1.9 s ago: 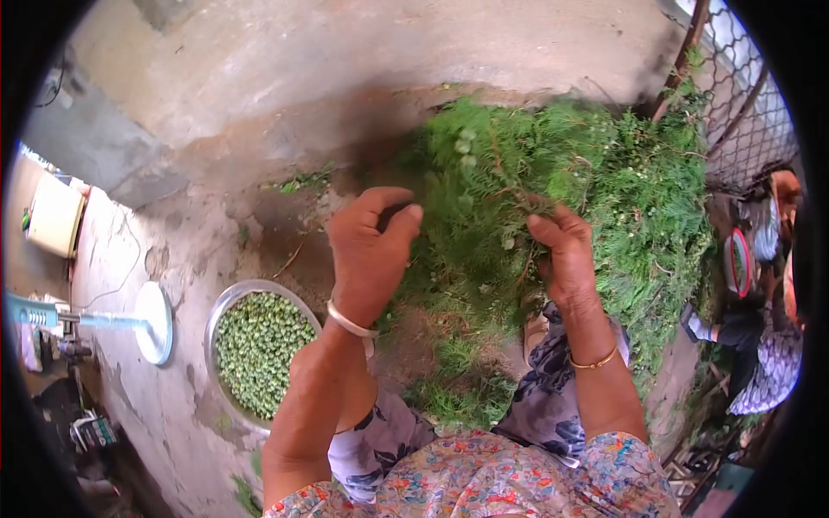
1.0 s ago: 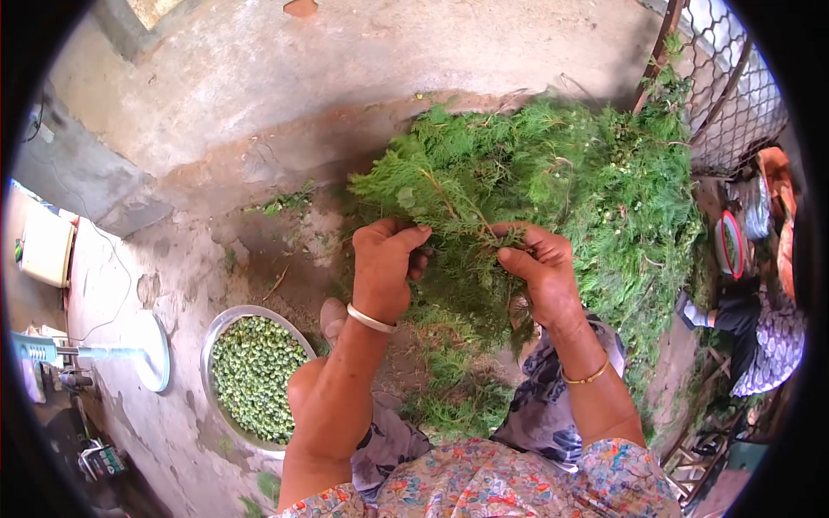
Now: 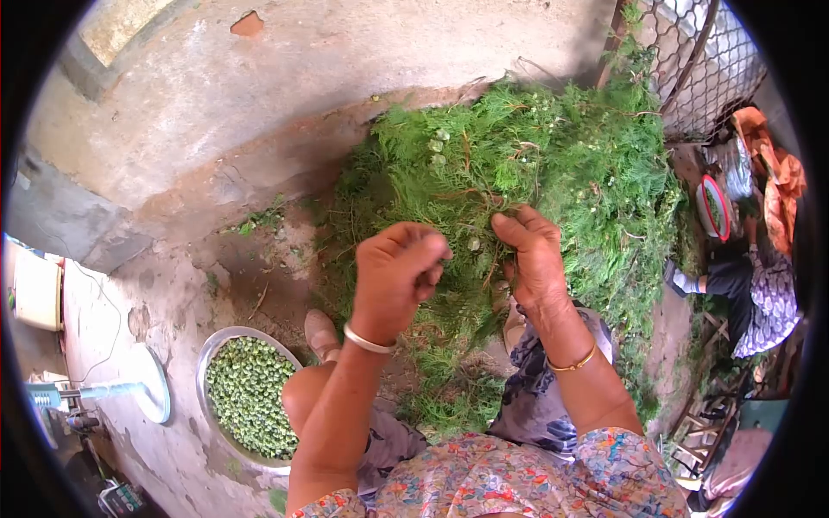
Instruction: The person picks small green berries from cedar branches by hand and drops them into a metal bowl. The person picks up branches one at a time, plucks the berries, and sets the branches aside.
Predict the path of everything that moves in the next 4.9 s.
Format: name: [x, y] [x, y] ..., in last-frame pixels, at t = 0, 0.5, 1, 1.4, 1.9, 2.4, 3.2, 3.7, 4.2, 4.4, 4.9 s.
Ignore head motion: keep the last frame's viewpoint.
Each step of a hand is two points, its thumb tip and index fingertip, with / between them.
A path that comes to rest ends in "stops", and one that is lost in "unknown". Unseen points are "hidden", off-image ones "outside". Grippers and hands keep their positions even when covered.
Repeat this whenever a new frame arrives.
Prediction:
large cedar branch: [466, 207] [447, 213] [463, 209] [467, 203] [462, 213] [462, 205] [422, 227] [429, 235] [434, 228] stops
left hand: [431, 237]/[438, 237] [457, 249]/[448, 263] [420, 259]/[430, 249] [456, 278]/[449, 287] [467, 291]/[464, 294] [431, 256]/[428, 257] [383, 225]/[383, 218] [410, 249]/[407, 247] [438, 262]/[440, 255] [442, 263]/[441, 259] [388, 229]/[380, 224]
right hand: [495, 218]/[497, 219] [471, 224]/[467, 215] [506, 200]/[494, 197] [508, 198]/[503, 200] [495, 206]/[491, 207] [501, 202]/[497, 201] [470, 243]/[461, 221] [445, 253]/[459, 264] [454, 225]/[450, 234] [450, 233]/[455, 248] [453, 231]/[468, 253]

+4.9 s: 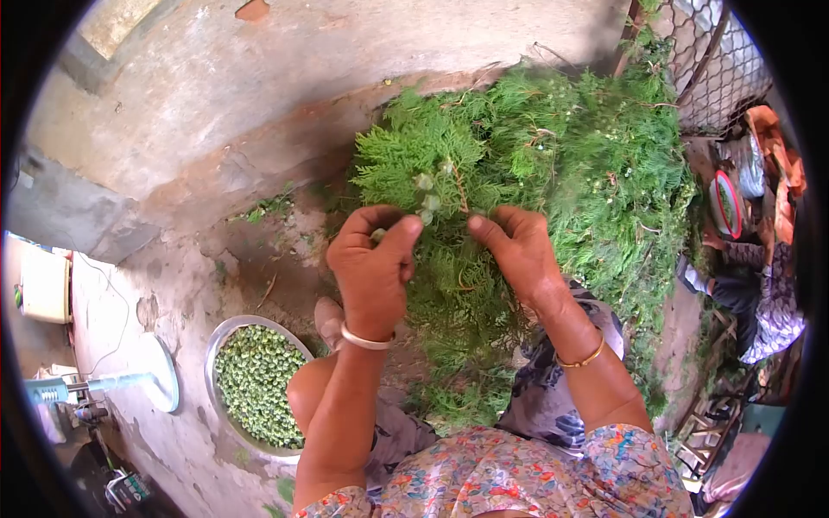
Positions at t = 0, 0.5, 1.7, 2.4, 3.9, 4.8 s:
large cedar branch: [456, 218] [446, 225] [443, 238] [455, 228] [430, 244] [463, 242]
left hand: [403, 219]/[395, 213] [436, 223]/[405, 215] [413, 226]/[407, 231] [402, 218]/[403, 212] [349, 213]/[353, 225] [214, 340]/[208, 350]
right hand: [471, 221]/[486, 244] [463, 239]/[483, 251] [460, 245]/[476, 258] [476, 239]/[504, 249] [441, 256]/[461, 264] [489, 239]/[477, 250]

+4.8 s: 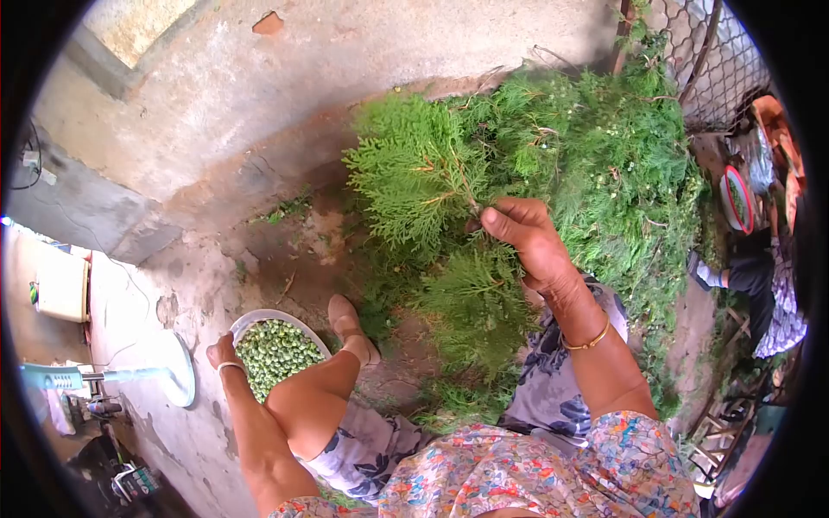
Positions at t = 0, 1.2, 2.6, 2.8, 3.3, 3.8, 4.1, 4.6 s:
large cedar branch: [456, 220] [441, 234] [436, 233] [440, 234] [450, 255] [546, 197] [552, 201] [573, 202]
left hand: [232, 329]/[225, 340] [403, 236]/[406, 220] [444, 241]/[429, 247] [449, 245]/[431, 250] [449, 245]/[437, 254] [366, 220]/[382, 215] [401, 221]/[422, 231] [473, 255]/[485, 277]
right hand: [477, 215]/[470, 229] [454, 229]/[445, 254] [460, 243]/[459, 241] [463, 245]/[467, 248] [462, 246]/[476, 251] [522, 192]/[502, 197] [536, 184]/[526, 185] [566, 162]/[549, 187]

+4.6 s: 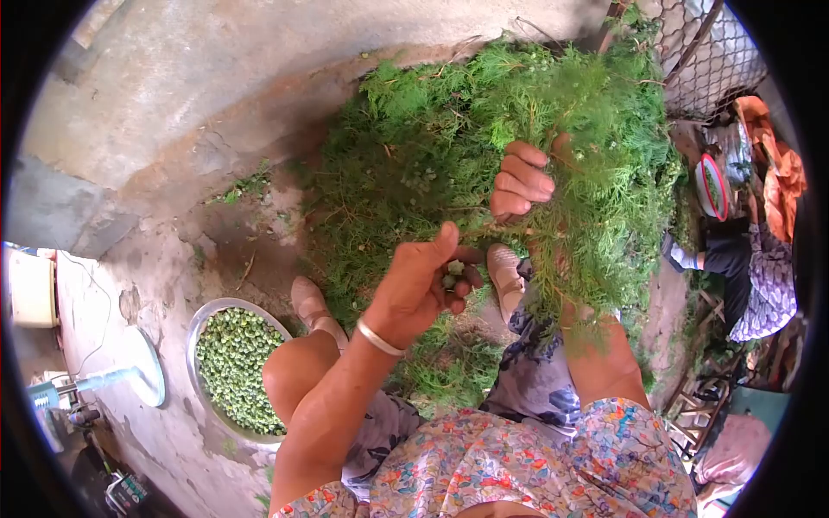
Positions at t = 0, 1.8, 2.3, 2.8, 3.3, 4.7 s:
large cedar branch: [573, 181] [594, 237] [684, 325] [635, 437] hidden hidden
left hand: [459, 237]/[472, 262] [171, 323]/[161, 320] [182, 351]/[185, 356] [332, 282]/[327, 275] [395, 296]/[390, 293] [413, 309]/[410, 312]
right hand: [568, 137]/[553, 163] [592, 260]/[556, 236] [670, 326]/[666, 313] [652, 434]/[644, 451] [649, 273]/[644, 261] [517, 235]/[525, 226]

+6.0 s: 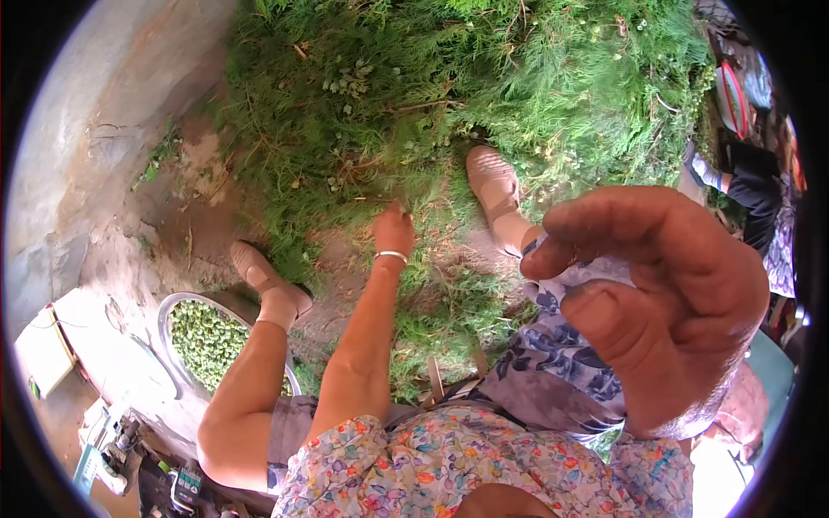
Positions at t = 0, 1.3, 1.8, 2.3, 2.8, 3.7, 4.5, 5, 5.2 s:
small cedar sprig: [293, 254] [293, 254] [296, 256] [341, 172] [302, 511] outside [396, 460] hidden hidden
handful of green berries: hidden hidden hidden [369, 237] [355, 269] [294, 429] [227, 344] [308, 352] [343, 354]
left hand: [406, 219]/[401, 214] [353, 240]/[352, 244] [325, 262]/[314, 275] [356, 206]/[359, 208] [440, 334]/[450, 328] [263, 382]/[290, 369] [116, 322]/[200, 293] [211, 292]/[356, 267] [222, 291]/[347, 271]
right hand: [564, 305]/[573, 205] [541, 305]/[556, 228] [541, 319]/[560, 220] [507, 268]/[515, 208] [400, 272]/[463, 320] [341, 374]/[408, 394] [469, 368]/[462, 338] [350, 357]/[325, 346] [322, 365]/[311, 351]

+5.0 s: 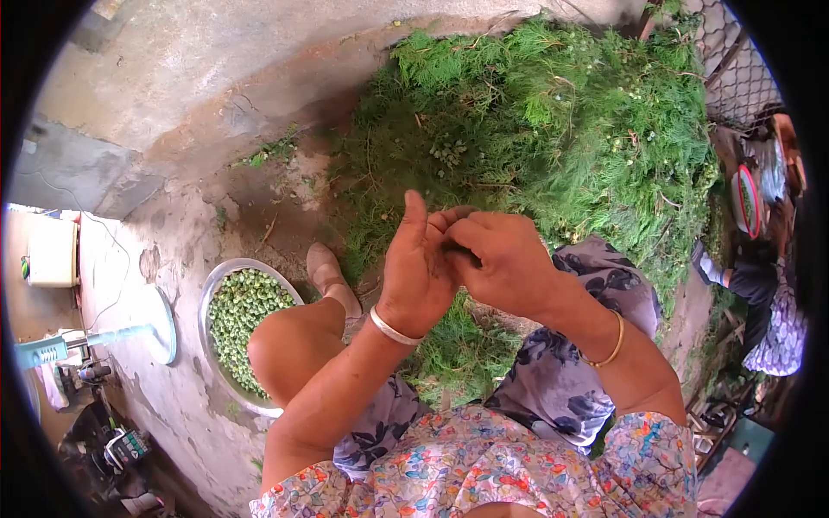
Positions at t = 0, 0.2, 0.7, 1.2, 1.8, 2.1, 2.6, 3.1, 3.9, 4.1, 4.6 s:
handful of green berries: [440, 238] [456, 245] [459, 243] [442, 227] [329, 228] [178, 317] hidden hidden hidden hidden hidden
left hand: [404, 193]/[472, 210] [418, 190]/[472, 205] [455, 217]/[466, 212] [428, 206]/[438, 201] [304, 190]/[323, 194] [156, 302]/[166, 294] [246, 390]/[243, 383] [253, 377]/[247, 382] [379, 207]/[375, 201] [420, 236]/[420, 221] [423, 253]/[427, 236]
right hand: [455, 252]/[449, 238] [456, 231]/[451, 226] [477, 203]/[478, 216] [512, 287]/[484, 267] [504, 276]/[491, 244] [499, 288]/[488, 258] [501, 289]/[489, 261] [496, 293]/[477, 264] [524, 312]/[510, 284] [533, 311]/[513, 275] [530, 308]/[507, 272]

